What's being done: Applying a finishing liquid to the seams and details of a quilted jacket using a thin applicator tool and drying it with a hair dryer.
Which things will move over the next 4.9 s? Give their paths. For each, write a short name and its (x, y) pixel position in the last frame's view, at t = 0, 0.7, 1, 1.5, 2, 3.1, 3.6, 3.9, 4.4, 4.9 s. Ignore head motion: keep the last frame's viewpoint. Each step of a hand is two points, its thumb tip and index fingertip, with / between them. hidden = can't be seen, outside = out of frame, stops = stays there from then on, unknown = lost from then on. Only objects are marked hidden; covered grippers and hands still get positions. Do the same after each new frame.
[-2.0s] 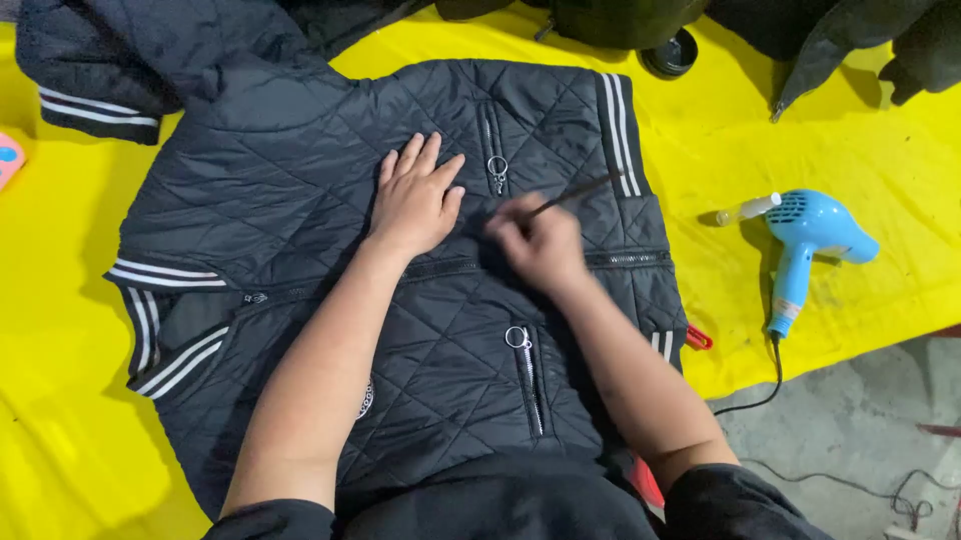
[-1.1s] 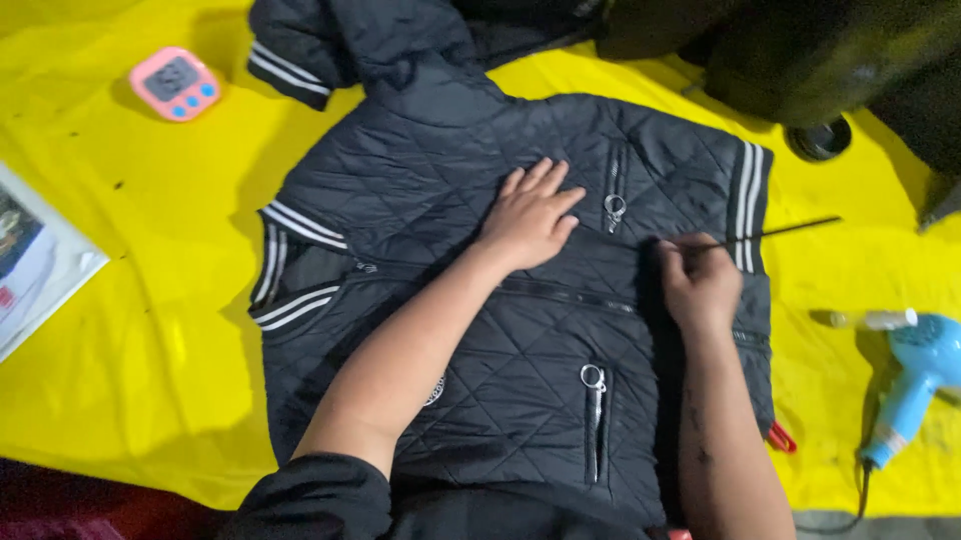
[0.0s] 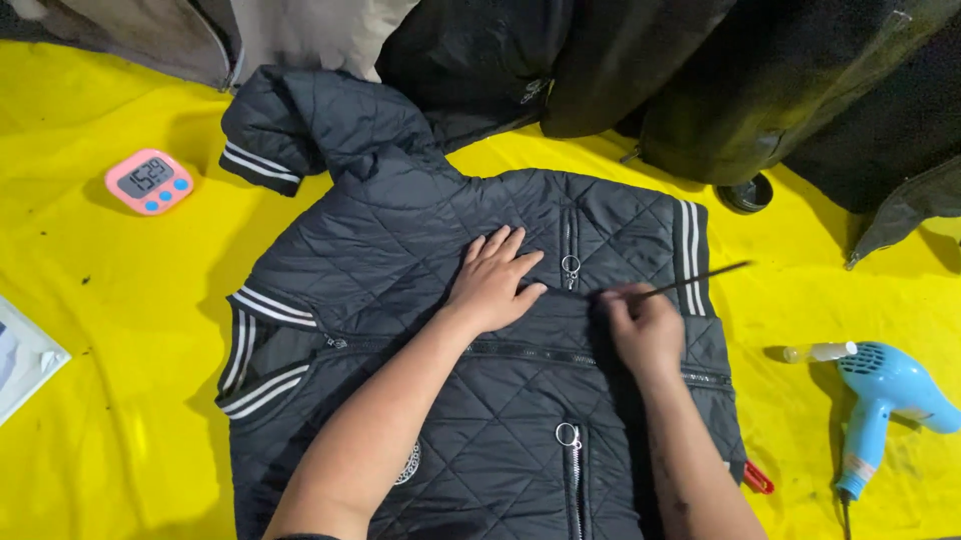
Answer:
thin long-handled applicator brush: (670, 285) (671, 288) (570, 318) (521, 316) (540, 316) (568, 306) (594, 290) (591, 282) (567, 299) (564, 307)
left hand: (542, 285)/(539, 255) (517, 323)/(511, 274) (491, 316)/(480, 267) stops
right hand: (607, 296)/(612, 293) (606, 292)/(612, 287) (516, 330)/(522, 318) (493, 322)/(495, 312) (488, 342)/(492, 329) (511, 320)/(518, 309) (531, 307)/(536, 298) (530, 307)/(538, 295) (510, 321)/(516, 310) (500, 326)/(505, 316)

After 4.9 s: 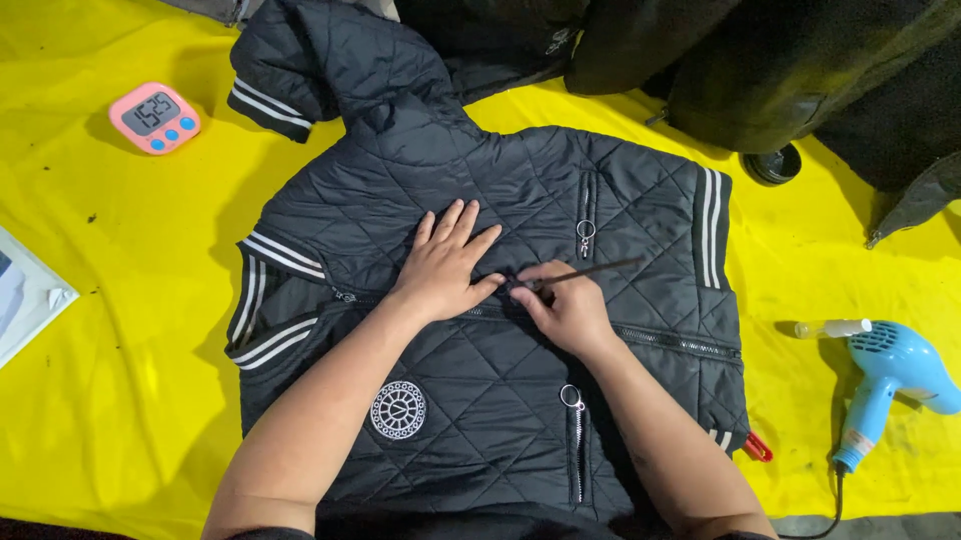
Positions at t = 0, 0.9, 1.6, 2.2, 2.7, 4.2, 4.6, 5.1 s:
thin long-handled applicator brush: (577, 273) (710, 240) (690, 340) stops
blue hair dryer: (892, 370) (892, 370) (897, 371) (746, 294) (719, 275) (688, 299) (697, 293) (698, 274)
left hand: (501, 279)/(497, 230) (500, 278)/(496, 228) (499, 275)/(495, 223) (590, 277)/(585, 214) (585, 287)/(582, 229) (552, 240)/(533, 196) (555, 257)/(547, 208) (569, 284)/(572, 235)
right hand: (513, 287)/(518, 278) (639, 281)/(652, 287) (836, 380)/(866, 409) (765, 336)/(732, 339) (708, 338)/(705, 324) (680, 379)/(667, 359) (677, 366)/(678, 363) (690, 350)/(685, 328)

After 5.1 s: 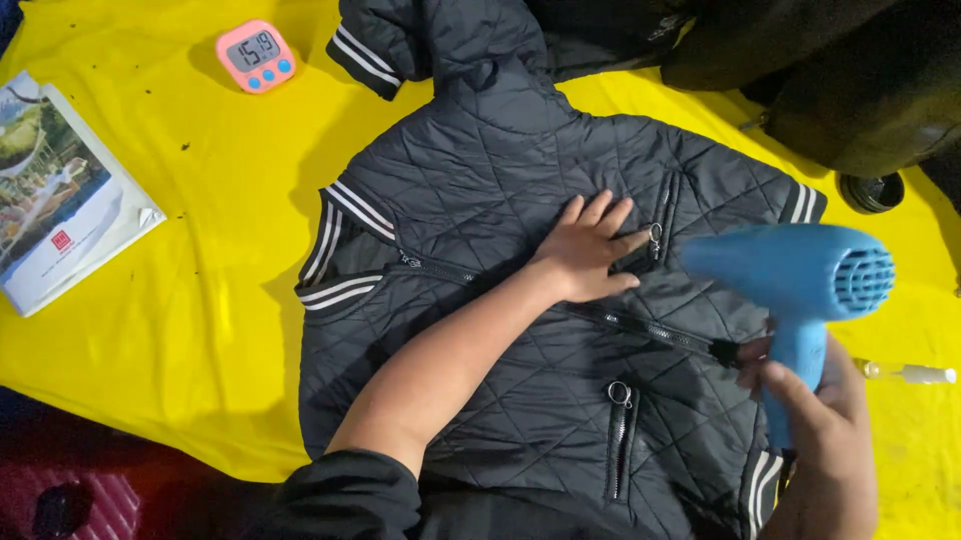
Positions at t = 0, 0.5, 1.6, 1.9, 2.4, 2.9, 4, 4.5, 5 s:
blue hair dryer: (796, 291) (782, 293) (825, 280) (804, 289) (810, 282) (813, 273) (780, 286) (765, 261) (807, 267)
left hand: (637, 281)/(647, 232) (644, 300)/(657, 261) (629, 251)/(620, 201) (627, 253)/(619, 204) (624, 253)/(621, 202) (628, 254)/(626, 204) (643, 306)/(648, 272) (646, 303)/(656, 293) (630, 270)/(639, 228)
right hand: (768, 368)/(761, 344) (757, 371)/(739, 343) (787, 345)/(808, 330) (776, 362)/(763, 338) (764, 344)/(785, 328) (765, 334)/(791, 321) (763, 372)/(736, 335) (757, 332)/(764, 328) (775, 334)/(799, 335)

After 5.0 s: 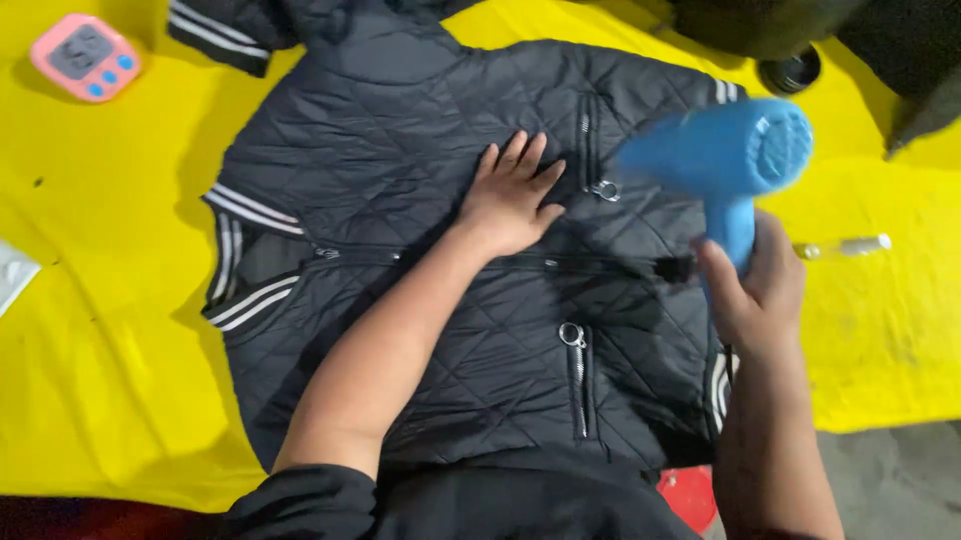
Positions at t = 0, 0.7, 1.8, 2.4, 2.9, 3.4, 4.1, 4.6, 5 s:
blue hair dryer: (724, 168) (673, 210) (708, 160) (696, 169) (765, 134) (778, 165) (675, 230) (784, 223) (760, 254)
left hand: (560, 209)/(562, 163) (536, 174)/(538, 144) (528, 178)/(538, 123) (538, 180)/(538, 120) (601, 280)/(604, 216) (549, 187)/(524, 123) (548, 184)/(528, 136) stops
right hand: (703, 244)/(728, 239) (680, 288)/(679, 247) (702, 245)/(700, 226) (687, 245)/(686, 243) (730, 217)/(751, 194) (760, 250)/(758, 219) (691, 304)/(682, 270) (770, 305)/(761, 285) (755, 338)/(755, 311)

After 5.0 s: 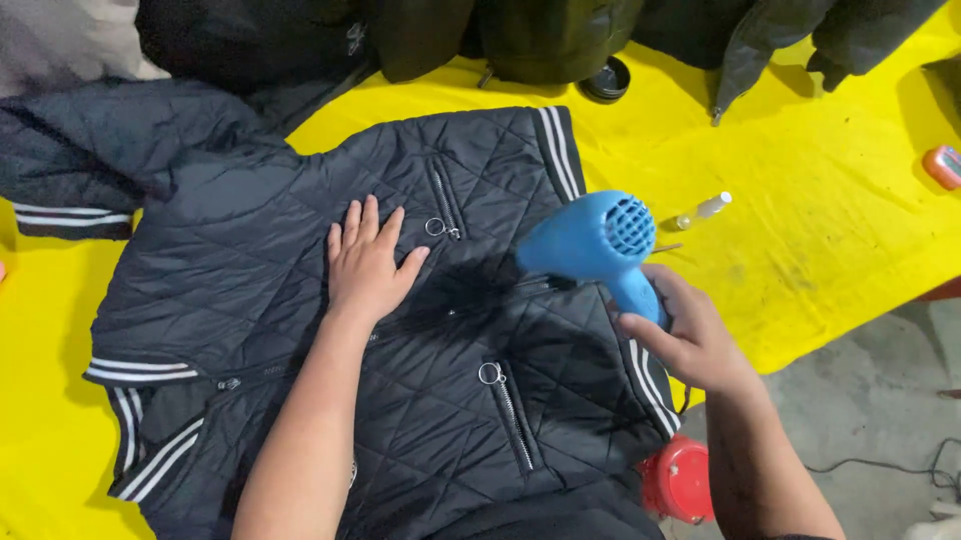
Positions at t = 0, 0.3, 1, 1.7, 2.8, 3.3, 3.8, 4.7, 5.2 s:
thin long-handled applicator brush: (658, 251) (658, 251) (658, 251) (658, 251) (616, 257) (520, 208) (473, 147) (454, 107) (472, 151)
blue hair dryer: (598, 252) (585, 282) (535, 253) (879, 157) (768, 198) stops
left hand: (424, 247)/(399, 210) (424, 250)/(399, 212) (407, 280)/(382, 239) (403, 281)/(382, 236) (404, 286)/(383, 245) stops
right hand: (619, 326)/(617, 301) (623, 345)/(613, 328) (555, 327)/(556, 282) (812, 205)/(844, 201) (587, 272)/(613, 227) (545, 273)/(557, 219) (474, 200)/(485, 194) (436, 185)/(464, 184) (440, 194)/(452, 181)

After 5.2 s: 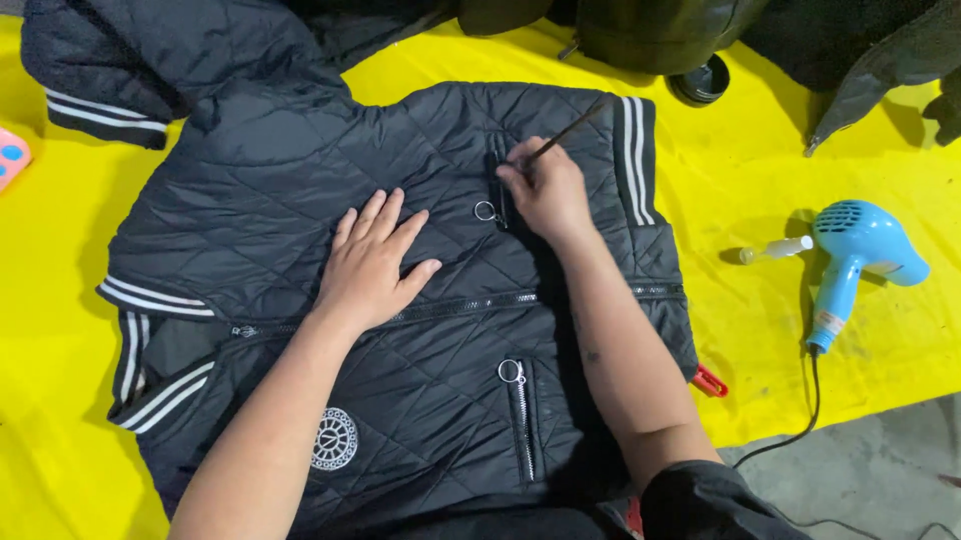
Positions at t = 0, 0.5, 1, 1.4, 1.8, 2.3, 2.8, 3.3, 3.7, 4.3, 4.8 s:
thin long-handled applicator brush: (556, 138) (532, 156) (510, 171) (592, 168) (644, 123) (616, 130) (627, 115) (633, 116) (629, 112) (645, 119) (650, 118)
left hand: (435, 261)/(423, 215) (437, 260)/(424, 214) (458, 259)/(443, 213) (489, 212)/(479, 169) (485, 216)/(475, 173) (484, 220)/(475, 175) (488, 214)/(481, 171) (487, 214)/(481, 171) stops
right hand: (498, 170)/(514, 158) (496, 175)/(509, 164) (491, 188)/(496, 166) (537, 161)/(548, 141) (582, 150)/(593, 140) (590, 155)/(598, 145) (579, 145)/(596, 139) (581, 145)/(598, 142) (567, 156)/(579, 148) (580, 154)/(596, 141) (582, 157)/(596, 146)

